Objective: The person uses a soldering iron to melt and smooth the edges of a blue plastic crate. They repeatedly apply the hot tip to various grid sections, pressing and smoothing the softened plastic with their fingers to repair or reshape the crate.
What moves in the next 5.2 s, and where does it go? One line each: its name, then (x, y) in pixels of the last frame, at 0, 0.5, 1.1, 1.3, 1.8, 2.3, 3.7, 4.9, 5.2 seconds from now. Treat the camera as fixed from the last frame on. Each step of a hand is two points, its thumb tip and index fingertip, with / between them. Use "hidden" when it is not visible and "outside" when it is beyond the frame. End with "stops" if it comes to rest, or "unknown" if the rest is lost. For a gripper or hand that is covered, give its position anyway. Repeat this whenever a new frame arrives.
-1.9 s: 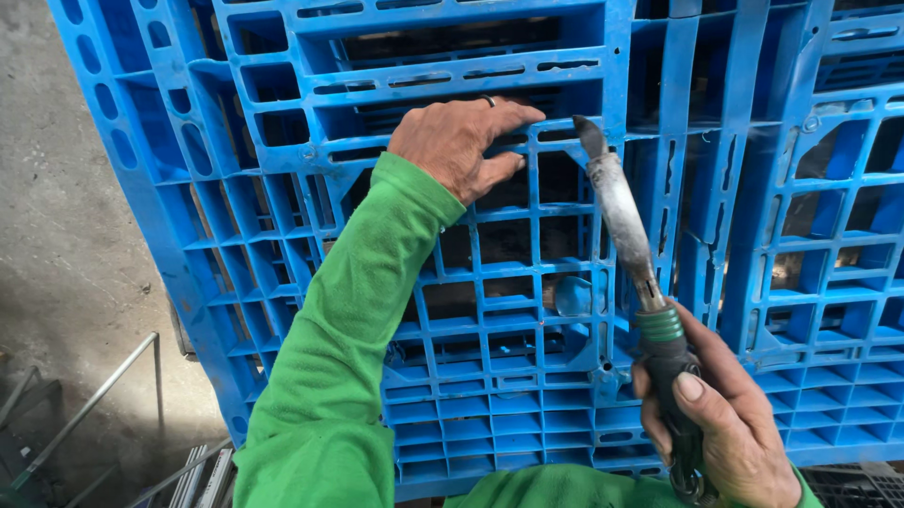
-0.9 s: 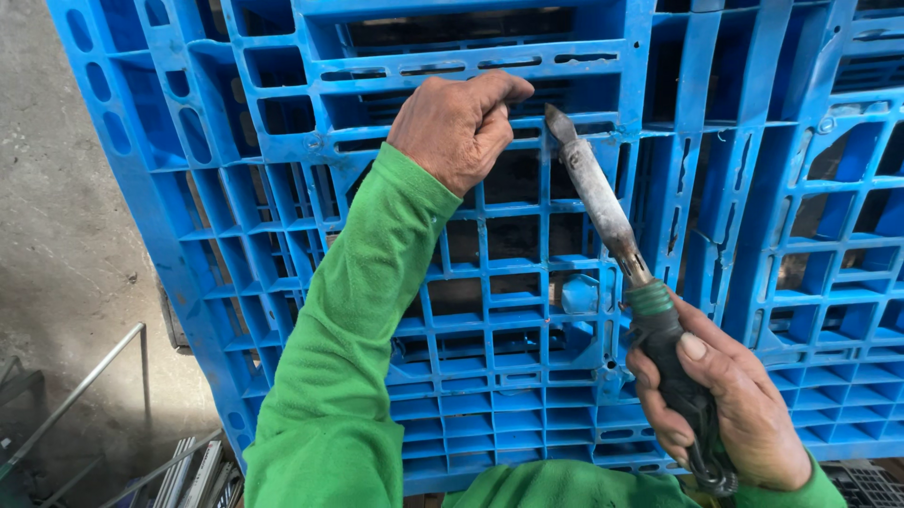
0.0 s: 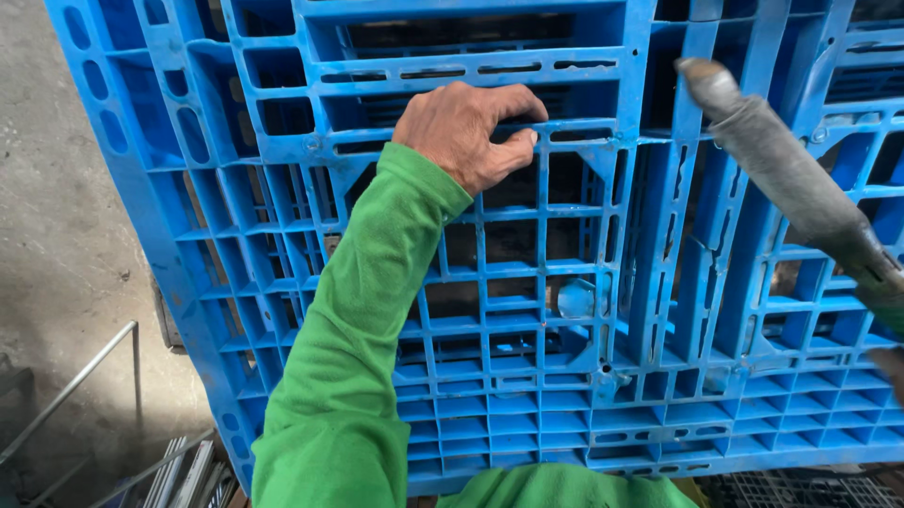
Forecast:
soldering iron with green and black handle: (864, 261) (777, 283) (647, 315) (637, 319) (681, 401) (663, 430) (691, 377) stops
left hand: (536, 140)/(534, 125) (525, 134)/(539, 119) (514, 101)/(509, 121) (521, 99)/(512, 118) (544, 125)/(503, 130) (548, 325)/(546, 290) (566, 351)/(554, 318) (539, 324)/(531, 304) (529, 290)/(539, 273)

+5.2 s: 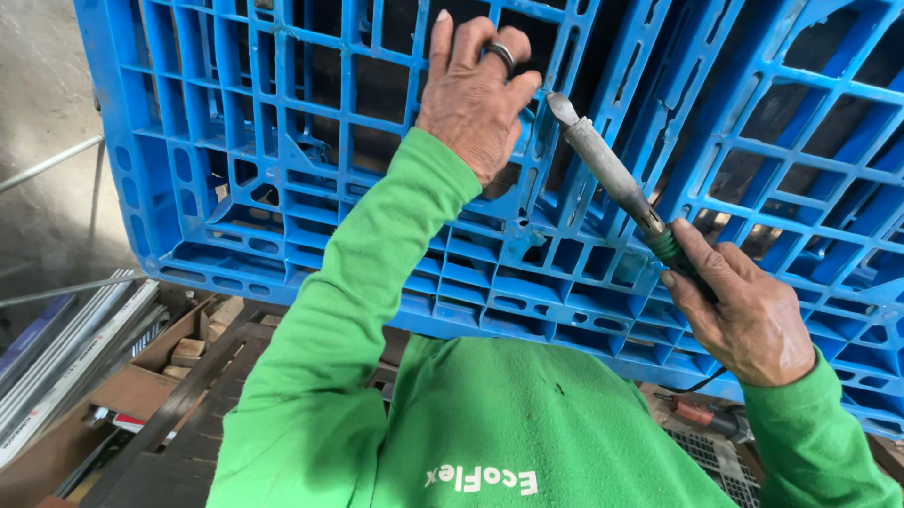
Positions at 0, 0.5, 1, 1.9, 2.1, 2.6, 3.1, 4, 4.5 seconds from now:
soldering iron with green and black handle: (654, 230) (653, 229) (657, 227) (668, 230) (676, 228) (680, 222) (673, 221) (684, 228) (680, 225)
left hand: (512, 106)/(529, 80) (509, 89)/(531, 76) (514, 90)/(532, 86) stops
right hand: (670, 285)/(682, 223) (667, 285)/(682, 222) (668, 284)/(683, 220) (684, 283)/(698, 225) (694, 283)/(705, 221) (698, 281)/(712, 211) (693, 278)/(705, 214) (703, 284)/(714, 219) (695, 278)/(706, 214)

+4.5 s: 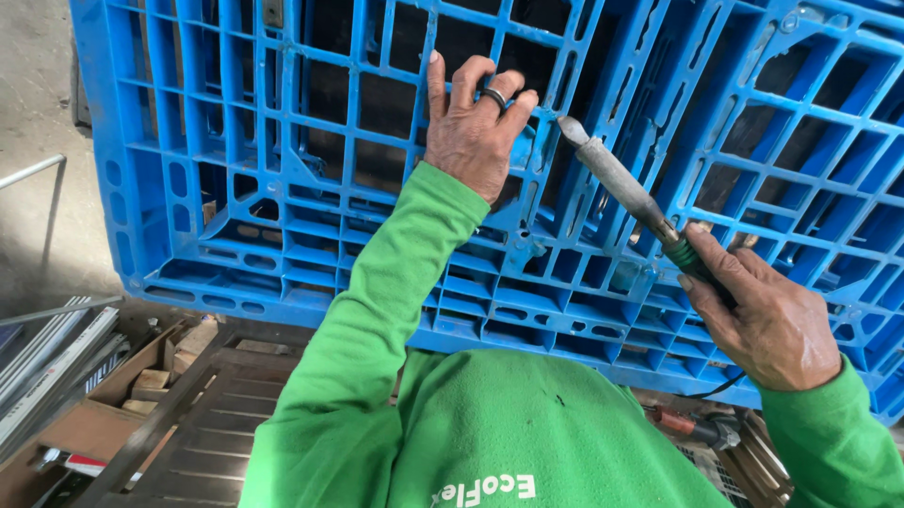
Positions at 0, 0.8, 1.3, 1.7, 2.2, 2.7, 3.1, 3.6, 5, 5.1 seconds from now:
soldering iron with green and black handle: (670, 240) (592, 283) (528, 264) (524, 259) (517, 263) (567, 267) (570, 268) (565, 260) (575, 270) (579, 270)
left hand: (507, 117)/(530, 99) (509, 124)/(537, 89) (528, 104)/(548, 76) (530, 96)/(541, 73) (536, 98)/(542, 77) (526, 118)/(540, 95) (532, 118)/(545, 96) (538, 114)/(555, 89) (522, 123)/(538, 104) (522, 124)/(538, 105)
right hand: (687, 290)/(694, 229) (590, 344)/(601, 292) (522, 327)/(523, 289) (521, 316)/(521, 279) (506, 319)/(512, 283) (568, 324)/(554, 267) (563, 317)/(549, 277) (552, 311)/(552, 256) (574, 323)/(552, 270) (576, 322)/(554, 267)

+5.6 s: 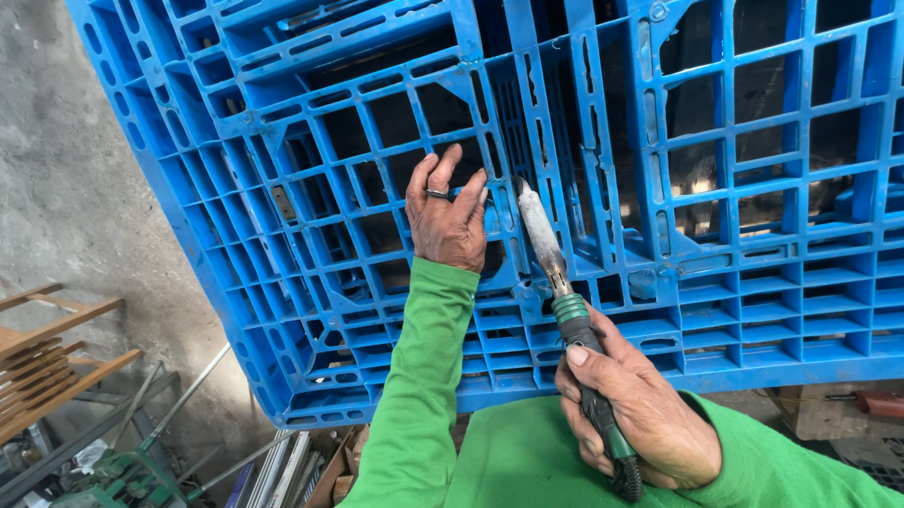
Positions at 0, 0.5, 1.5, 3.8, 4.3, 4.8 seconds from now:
soldering iron with green and black handle: (568, 302) (569, 309) (572, 304) (659, 168) (662, 163) (662, 186)
right hand: (576, 351)/(554, 305) (579, 363)/(565, 301) (590, 353)/(570, 314) (635, 234)/(682, 165) (639, 235)/(685, 163) (633, 250)/(683, 182)

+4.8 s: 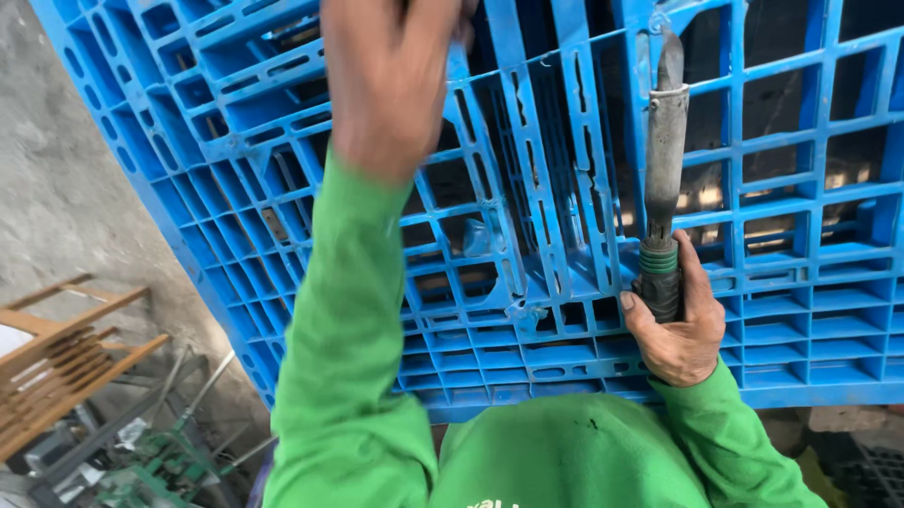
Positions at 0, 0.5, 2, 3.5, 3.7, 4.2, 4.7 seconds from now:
soldering iron with green and black handle: (658, 233) (660, 224) (686, 283) (594, 292) (589, 287) (594, 270) (640, 260)
left hand: (427, 27)/outside (520, 206)/(509, 182) (478, 20)/(469, 2) (450, 198)/(460, 190) (452, 198)/(462, 189) (454, 201)/(462, 196) (457, 195)/(461, 197)
right hand: (625, 297)/(681, 231) (627, 289)/(685, 224) (660, 363)/(687, 301) (640, 396)/(624, 289) (649, 380)/(619, 280) (666, 369)/(629, 265) (703, 332)/(658, 227)

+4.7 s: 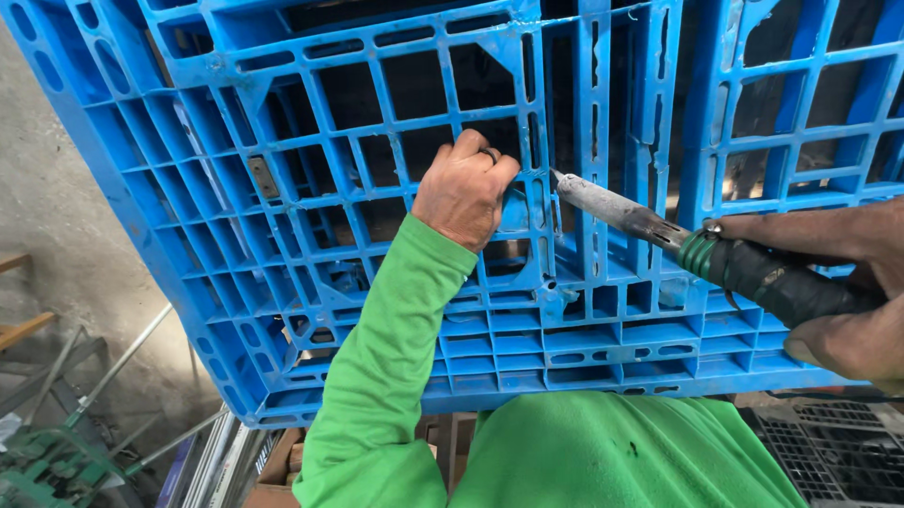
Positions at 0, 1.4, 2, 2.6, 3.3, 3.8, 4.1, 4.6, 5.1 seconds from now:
soldering iron with green and black handle: (692, 250) (671, 244) (689, 261) (693, 266) (683, 257) (673, 245) (670, 255) (656, 273) (641, 258)
right hand: (756, 322)/(712, 217) (746, 323)/(684, 219) (780, 339)/(711, 238) (776, 334)/(726, 244) (767, 333)/(708, 233) (755, 328)/(705, 222) (788, 350)/(712, 252) (745, 373)/(685, 273) (706, 353)/(679, 293)

